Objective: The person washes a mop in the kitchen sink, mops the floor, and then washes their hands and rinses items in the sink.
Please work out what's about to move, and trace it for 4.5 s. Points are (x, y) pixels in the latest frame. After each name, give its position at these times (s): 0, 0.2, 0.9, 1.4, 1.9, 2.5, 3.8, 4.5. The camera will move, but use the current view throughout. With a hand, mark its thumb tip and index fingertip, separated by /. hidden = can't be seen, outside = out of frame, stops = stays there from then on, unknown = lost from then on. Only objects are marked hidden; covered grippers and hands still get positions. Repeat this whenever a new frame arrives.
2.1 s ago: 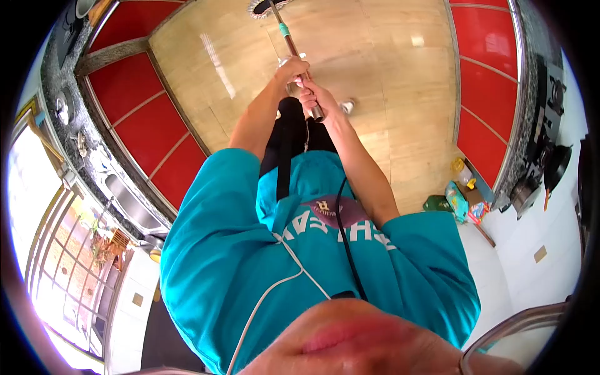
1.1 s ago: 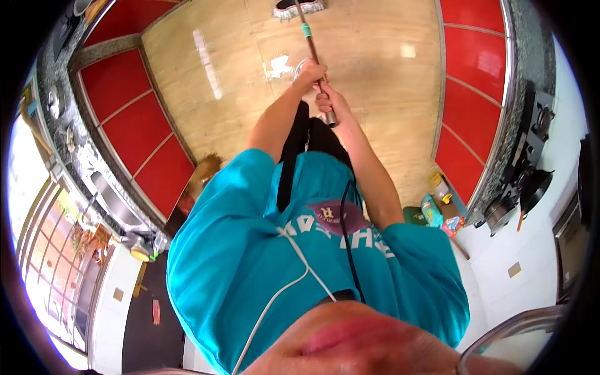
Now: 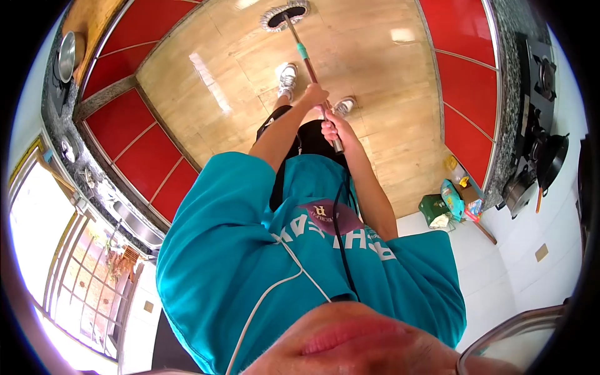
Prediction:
long-handled mop: (306, 61) (341, 91) (332, 25) outside (364, 20) (409, 84) outside (452, 78)
left hand: (325, 93)/(320, 97) (356, 125)/(350, 126) (350, 54)/(349, 59) outside (375, 53)/(370, 58) (413, 115)/(407, 115) outside (456, 112)/(454, 114)
right hand: (328, 111)/(321, 112) (366, 146)/(361, 147) (356, 62)/(355, 69) outside (388, 67)/(378, 66) (434, 133)/(431, 133) outside (474, 128)/(469, 126)

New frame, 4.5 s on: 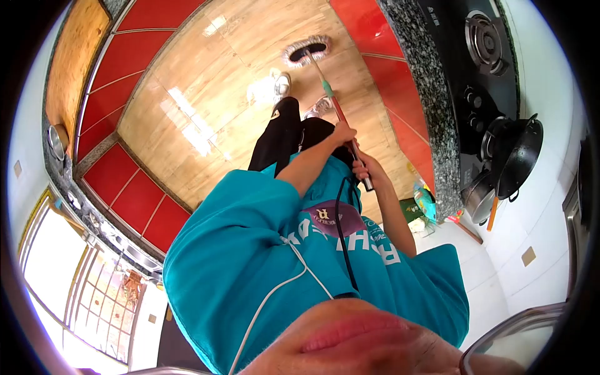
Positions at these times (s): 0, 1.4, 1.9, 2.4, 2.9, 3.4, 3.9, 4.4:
long-handled mop: (332, 97) outside (345, 95) (344, 125) (338, 124) (314, 205) (326, 163) (307, 144)
left hand: (353, 131)/(352, 133) (324, 27)/(322, 33) (350, 131)/(344, 133) (343, 155)/(337, 157) (331, 145)/(328, 147) (302, 218)/(298, 217) (317, 178)/(310, 175) (291, 161)/(286, 157)
right hand: (359, 150)/(353, 150) (324, 39)/(315, 39) (356, 151)/(351, 153) (343, 175)/(339, 172) (327, 167)/(324, 169) (303, 247)/(300, 248) (313, 202)/(310, 202) (289, 191)/(282, 192)

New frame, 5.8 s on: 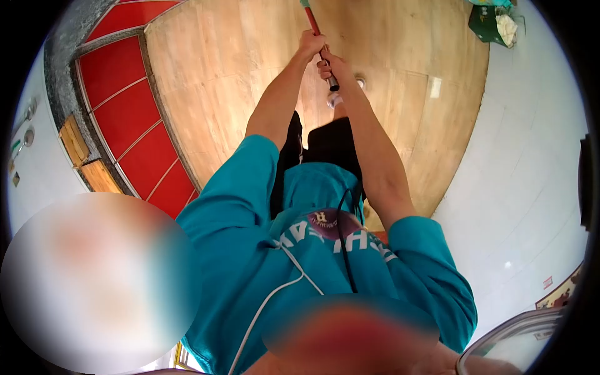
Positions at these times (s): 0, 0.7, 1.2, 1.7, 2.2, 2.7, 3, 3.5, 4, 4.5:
long-handled mop: (309, 14) (385, 113) (383, 62) (402, 7) (418, 67) (432, 121) (451, 83) (482, 48) (476, 111) (484, 123)
left hand: (324, 37)/(324, 39) (391, 154)/(379, 144) (393, 97)/(390, 105) (403, 30)/(405, 33) (421, 104)/(419, 103) (430, 146)/(429, 148) (444, 107)/(444, 112) (477, 70)/(476, 76) (472, 145)/(463, 137) (479, 143)/(478, 146)
right hand: (322, 54)/(323, 58) (397, 173)/(395, 180) (400, 127)/(399, 132) (426, 47)/(427, 50) (431, 128)/(430, 135) (434, 170)/(430, 175) (450, 130)/(445, 133) (486, 89)/(485, 92) (483, 166)/(479, 170) (489, 163)/(486, 167)

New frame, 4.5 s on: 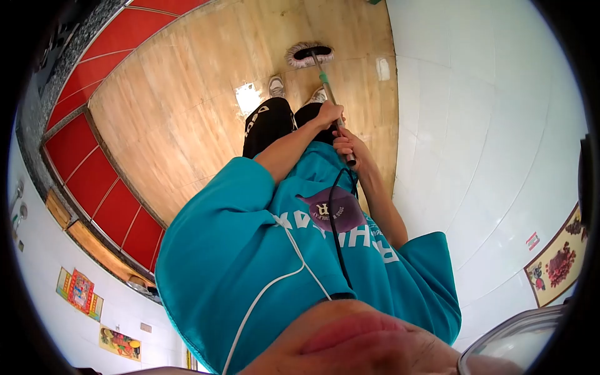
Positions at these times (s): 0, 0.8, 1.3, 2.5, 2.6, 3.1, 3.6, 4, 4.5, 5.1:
long-handled mop: (327, 87) (375, 6) (385, 33) (416, 127) (418, 124) (424, 80) (428, 89) (425, 88) (423, 78) (416, 77)
left hand: (342, 110)/(341, 114) (380, 29)/(378, 36) (389, 59)/(380, 61) (411, 149)/(408, 151) (413, 147)/(410, 149) (413, 107)/(410, 108) (425, 122)/(422, 122) (420, 118)/(415, 120) (416, 111)/(414, 113) (418, 105)/(417, 108)
right hand: (344, 127)/(338, 133) (387, 34)/(385, 40) (397, 70)/(394, 77) (417, 163)/(414, 169) (418, 160)/(415, 166) (433, 116)/(430, 123) (438, 137)/(435, 144) (438, 129)/(435, 138) (435, 122)/(433, 133) (432, 116)/(431, 128)

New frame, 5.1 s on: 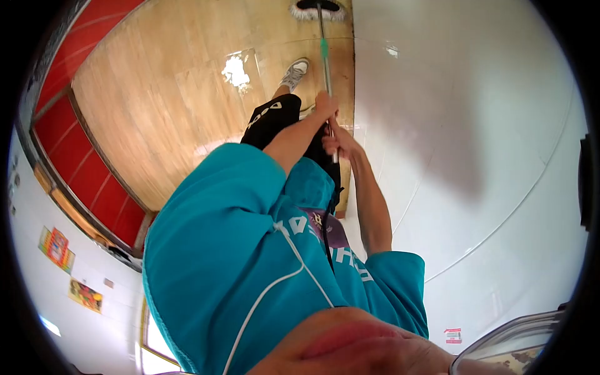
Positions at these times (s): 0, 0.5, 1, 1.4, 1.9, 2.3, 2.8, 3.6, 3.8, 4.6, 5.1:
long-handled mop: (325, 60) (244, 74) (206, 126) (160, 116) (117, 144) (133, 166) (135, 173) (133, 200) (139, 202) (157, 224) (178, 240)
left hand: (335, 98)/(333, 102) (272, 97)/(272, 103) (232, 128)/(234, 132) (188, 115)/(191, 116) (135, 143)/(138, 143) (150, 160)/(153, 159) (149, 162)/(152, 160) (142, 190)/(145, 189) (145, 189)/(148, 189) (160, 213)/(161, 212) (183, 232)/(184, 231)
right hand: (333, 115)/(329, 133) (269, 121)/(274, 132) (228, 161)/(228, 167) (172, 149)/(175, 155) (130, 163)/(134, 168) (145, 180)/(151, 184) (142, 185)/(146, 188) (138, 207)/(141, 209) (140, 207)/(143, 210) (159, 227)/(161, 228) (182, 245)/(184, 246)

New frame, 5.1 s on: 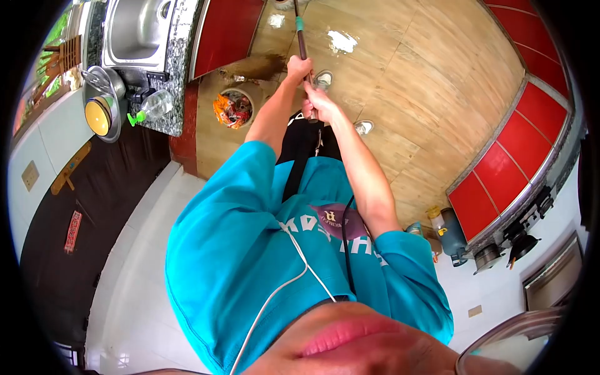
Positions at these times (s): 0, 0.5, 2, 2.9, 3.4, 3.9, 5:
long-handled mop: (301, 36) (334, 79) (405, 104) (475, 111) (430, 188) (451, 188) (427, 202)
left hand: (308, 61)/(308, 67) (351, 116)/(349, 116) (399, 140)/(392, 133) (456, 129)/(450, 127) (406, 203)/(403, 196) (428, 184)/(425, 183) (403, 192)/(399, 191)
right hand: (305, 83)/(306, 97) (355, 143)/(354, 153) (406, 166)/(405, 172) (462, 147)/(460, 151) (415, 226)/(413, 229) (433, 209)/(429, 212) (414, 217)/(409, 221)

